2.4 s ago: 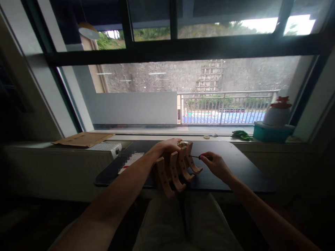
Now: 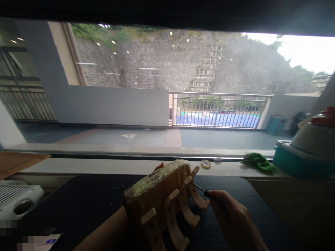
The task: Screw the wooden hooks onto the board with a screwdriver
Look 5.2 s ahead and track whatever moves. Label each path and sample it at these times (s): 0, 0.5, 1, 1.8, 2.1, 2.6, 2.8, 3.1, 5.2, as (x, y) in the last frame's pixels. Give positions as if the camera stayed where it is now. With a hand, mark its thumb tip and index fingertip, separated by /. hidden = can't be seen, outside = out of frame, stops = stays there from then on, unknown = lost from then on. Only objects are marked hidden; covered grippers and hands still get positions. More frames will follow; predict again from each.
wrapped board with wooden hooks: hidden hidden hidden (171, 215) (174, 215) (174, 217) (176, 216) (183, 221) hidden
black-handled screwdriver: (207, 193) (208, 195) (207, 195) (207, 193) (208, 194) (207, 193) (207, 194) (206, 194) (207, 182)
right hand: (213, 203)/(208, 197) (213, 198)/(209, 197) (214, 203)/(207, 196) (215, 201)/(211, 193) (215, 194)/(211, 195) (213, 198)/(211, 195) (212, 197)/(211, 194) (212, 203)/(210, 195) (209, 186)/(206, 183)

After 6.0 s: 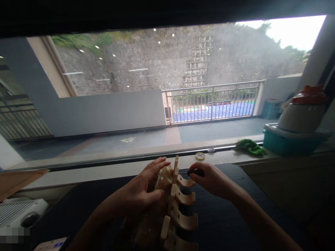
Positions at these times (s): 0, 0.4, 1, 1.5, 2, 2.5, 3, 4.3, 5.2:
wrapped board with wooden hooks: (165, 208) (161, 211) (158, 213) (159, 214) (158, 216) (157, 217) (149, 220) (165, 219) (164, 218)
black-handled screwdriver: (191, 172) (191, 180) (185, 185) (184, 185) (178, 186) (188, 186) (187, 183) (192, 177) (200, 177)
left hand: (160, 191)/(171, 162) (160, 190)/(175, 175) (165, 185)/(173, 176) (161, 188)/(175, 174) (160, 188)/(175, 176) (161, 189)/(174, 176) (157, 190)/(165, 175) (174, 196)/(180, 172) (171, 194)/(176, 182)
right hand: (192, 174)/(189, 173) (193, 182)/(187, 182) (187, 188)/(182, 191) (185, 188)/(179, 189) (186, 191)/(182, 196) (185, 190)/(187, 191) (189, 181)/(188, 180) (192, 170)/(197, 176) (201, 177)/(198, 178)

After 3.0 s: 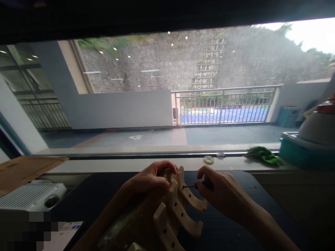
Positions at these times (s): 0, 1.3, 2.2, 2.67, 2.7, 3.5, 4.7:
wrapped board with wooden hooks: (160, 215) (176, 217) (174, 216) (172, 217) (172, 217) (171, 216) (174, 218)
black-handled screwdriver: (198, 185) (203, 179) (211, 180) (212, 179) (213, 179) (205, 183) (201, 181)
left hand: (168, 187)/(176, 174) (185, 195)/(191, 173) (182, 194)/(187, 182) (182, 193)/(186, 185) (182, 193)/(186, 184) (183, 191)/(186, 178) (186, 190)/(188, 183)
right hand: (199, 183)/(199, 181) (204, 173)/(209, 179) (212, 181)/(208, 181) (213, 175)/(214, 185) (212, 177)/(215, 187) (206, 178)/(208, 187) (206, 180)/(208, 183)

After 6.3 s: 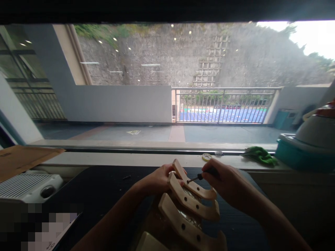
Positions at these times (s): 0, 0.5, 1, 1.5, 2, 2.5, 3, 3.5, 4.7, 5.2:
right hand: (205, 174)/(206, 177) (205, 178)/(205, 179) (206, 175)/(205, 175) (205, 171)/(207, 175) (204, 177)/(204, 178) (205, 172)/(207, 174) (203, 170)/(207, 176) (203, 174)/(206, 178) (206, 171)/(208, 176) (204, 177)/(208, 183)

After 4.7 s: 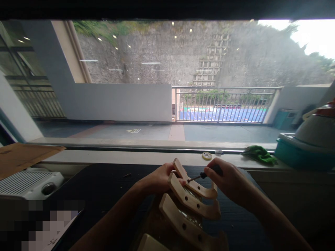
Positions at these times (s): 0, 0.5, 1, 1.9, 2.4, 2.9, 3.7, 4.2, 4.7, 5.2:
right hand: (206, 168)/(208, 174) (204, 175)/(208, 181) (207, 178)/(207, 180) (209, 178)/(207, 181) (208, 179)/(208, 178) (206, 176)/(206, 180) (206, 171)/(210, 174) (205, 167)/(210, 173) (207, 171)/(210, 174) (208, 174)/(208, 175)

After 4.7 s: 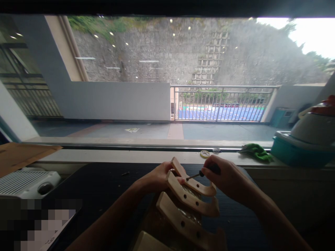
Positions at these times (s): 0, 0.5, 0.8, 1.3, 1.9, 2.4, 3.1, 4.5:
right hand: (204, 169)/(207, 172) (205, 171)/(205, 173) (204, 170)/(205, 173) (208, 174)/(205, 173) (206, 172)/(205, 171) (205, 173)/(205, 172) (203, 172)/(205, 175) (198, 167)/(199, 168)

